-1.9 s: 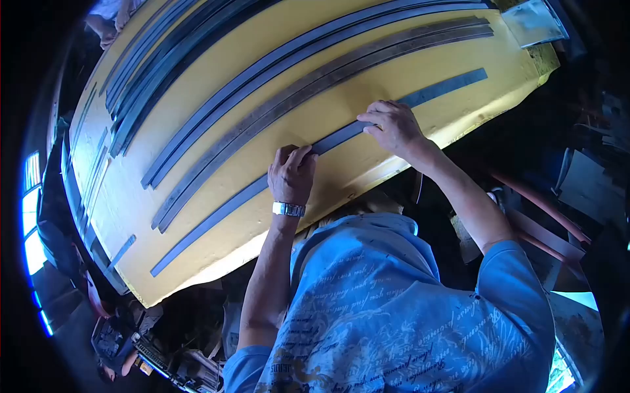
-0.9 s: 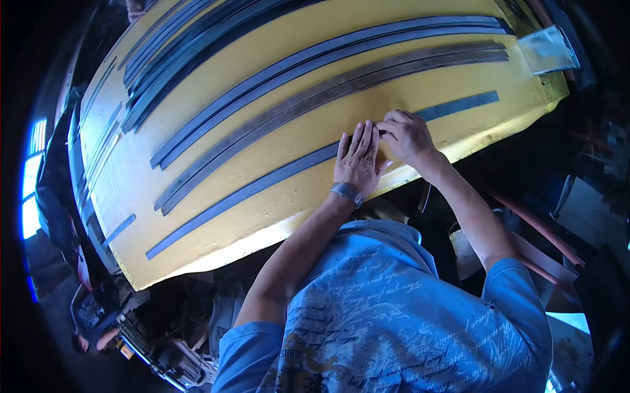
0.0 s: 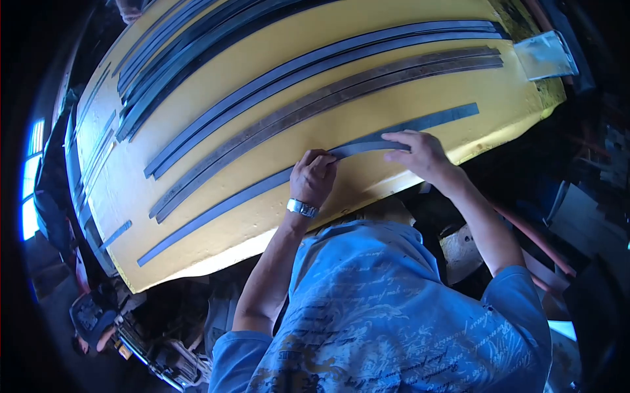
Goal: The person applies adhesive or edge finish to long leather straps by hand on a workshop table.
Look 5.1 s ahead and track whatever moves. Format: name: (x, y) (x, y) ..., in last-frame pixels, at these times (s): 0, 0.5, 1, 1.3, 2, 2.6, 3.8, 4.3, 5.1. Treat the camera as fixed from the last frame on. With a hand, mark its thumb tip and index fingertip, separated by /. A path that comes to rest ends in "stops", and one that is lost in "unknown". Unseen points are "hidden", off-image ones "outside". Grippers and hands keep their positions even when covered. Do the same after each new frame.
long grey leather strap with dark backing: (325, 157) (343, 151) (346, 149) (348, 149) (344, 151) (319, 162) (340, 153) stops
left hand: (334, 162)/(331, 157) (339, 158)/(335, 149) (339, 157)/(334, 150) (337, 158)/(334, 149) (390, 158)/(388, 134) (355, 158)/(354, 151) (357, 152)/(352, 144) (359, 156)/(363, 144) (390, 140)/(393, 133)
right hand: (387, 156)/(387, 135) (393, 141)/(390, 130) (391, 140)/(391, 133) (392, 141)/(390, 132) (391, 137)/(392, 134) (362, 152)/(359, 142) (398, 137)/(395, 130) (398, 135)/(398, 134) (425, 120)/(426, 120)

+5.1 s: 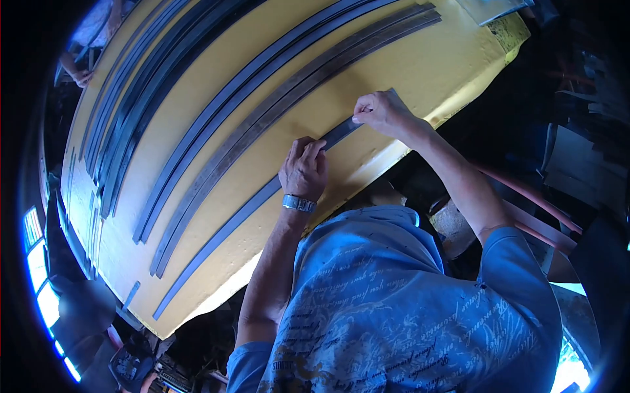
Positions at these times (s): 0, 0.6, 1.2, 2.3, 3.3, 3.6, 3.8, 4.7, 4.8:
long grey leather strap with dark backing: (276, 184) (276, 183) (277, 182) (300, 162) (338, 138) (344, 133) (353, 127) (236, 220) (236, 222)
left hand: (321, 153)/(322, 145) (323, 150)/(323, 139) (328, 152)/(329, 142) (355, 126)/(349, 118) (337, 168)/(308, 143) (335, 170)/(306, 144) (333, 170)/(304, 144) (192, 277)/(181, 270) (182, 289)/(174, 283)
right hand: (355, 117)/(358, 115) (354, 118)/(357, 116) (353, 116)/(357, 114) (385, 105)/(382, 104) (429, 85)/(427, 72) (375, 133)/(366, 114) (448, 88)/(444, 71) (377, 120)/(373, 101) (373, 127)/(371, 107)

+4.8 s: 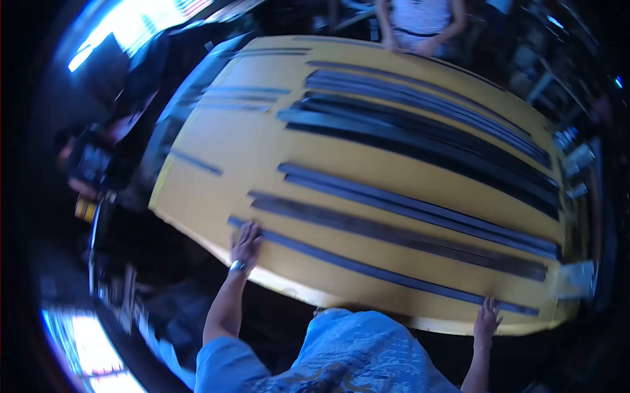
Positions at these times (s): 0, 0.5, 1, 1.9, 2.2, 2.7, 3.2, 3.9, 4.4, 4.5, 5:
long grey leather strap with dark backing: (379, 274) (408, 280) (414, 296) (413, 292) (427, 243) (440, 223) (448, 235) (439, 226) (417, 217) stops
left hand: (257, 238)/(254, 225) (238, 217)/(229, 213) (223, 231)/(231, 224) (234, 208)/(234, 211) (230, 172)/(226, 166) (243, 162)/(244, 161) (290, 187)/(278, 162) (328, 208)/(321, 185) (348, 211)/(335, 193) (347, 212)/(334, 194) (328, 227)/(319, 207)
right hand: (480, 308)/(486, 297) (479, 302)/(488, 297) (502, 304)/(518, 323) (542, 314)/(540, 314) (567, 271)/(567, 270) (564, 243)/(563, 245) (502, 247)/(514, 247) (499, 245)/(510, 239) (509, 248)/(518, 241) (504, 248)/(517, 239) (424, 258)/(435, 240)

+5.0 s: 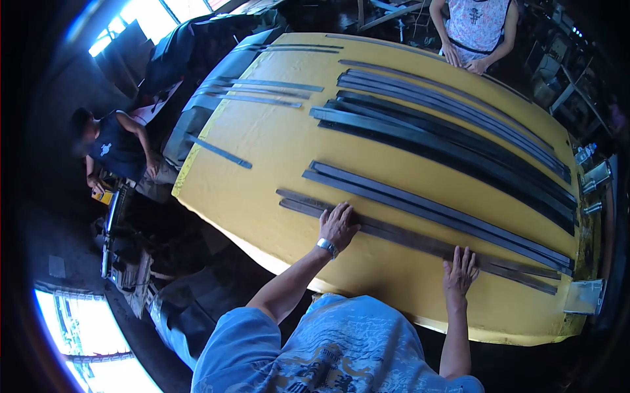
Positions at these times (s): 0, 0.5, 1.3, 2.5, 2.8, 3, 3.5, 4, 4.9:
long dark green leather strap: hidden hidden (425, 134) (415, 128) (448, 142) (482, 159) (523, 195) (525, 188) (496, 259)
left hand: (357, 227)/(349, 207) (334, 216)/(335, 205) (322, 121)/(311, 113) (354, 163)/(354, 157) (416, 190)/(413, 157) (480, 220)/(482, 184) (523, 207)/(522, 176) (261, 125)/(275, 108) (242, 203)/(239, 201)
right hand: (446, 263)/(458, 247) (440, 275)/(460, 253) (399, 275)/(418, 258) (434, 154)/(440, 148) (498, 187)/(491, 184) (494, 222)/(492, 209) (503, 185)/(504, 177) (557, 212)/(560, 202) (597, 262)/(602, 256)

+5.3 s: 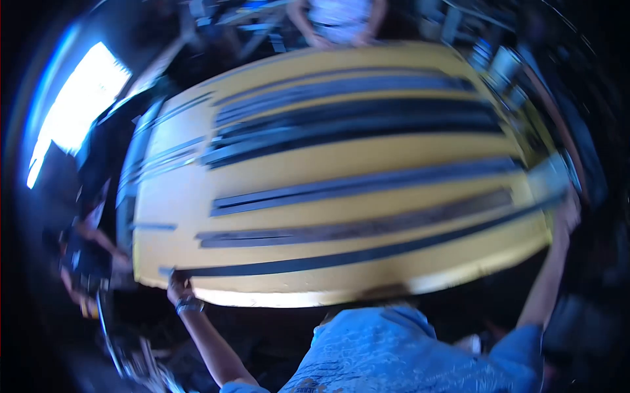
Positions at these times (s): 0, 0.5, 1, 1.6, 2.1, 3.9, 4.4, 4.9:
long dark green leather strap: (369, 254) (394, 248) (398, 250) (390, 249) stops
long brown-grey leather strip: hidden hidden hidden (350, 226) (335, 231) hidden (567, 305) (439, 278)
left hand: (173, 272)/(174, 267) (196, 266)/(196, 265) (287, 267)/(277, 264) (263, 255)/(259, 255) (206, 237)/(196, 240) unknown
right hand: (561, 195)/(567, 178) (535, 227)/(545, 209) (495, 239)/(500, 228) (478, 229)/(477, 213) (318, 246)/(314, 229) unknown

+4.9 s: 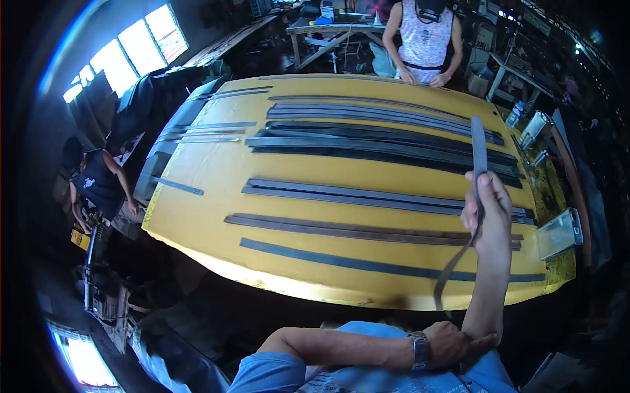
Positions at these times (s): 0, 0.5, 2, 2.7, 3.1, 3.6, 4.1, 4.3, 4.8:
long brown-grey leather strip: (440, 295) (313, 258) (421, 296) (404, 291) (389, 290) (382, 286) (335, 281) (341, 283) (341, 279)
left hand: (458, 357)/(475, 338) (313, 229)/(328, 232) (231, 243)/(231, 257) (239, 253)/(241, 255) (234, 252)/(230, 252) (237, 253)/(237, 252) (233, 251)/(235, 250) (228, 247)/(228, 240) (227, 246)/(227, 233)
right hand: (485, 175)/(466, 178) (321, 275)/(324, 249) (518, 287)/(520, 279) (522, 286)/(530, 267) (400, 271)/(406, 253) (260, 264)/(266, 263) (255, 257)/(260, 258) (256, 254)/(259, 257) (256, 246)/(259, 250)

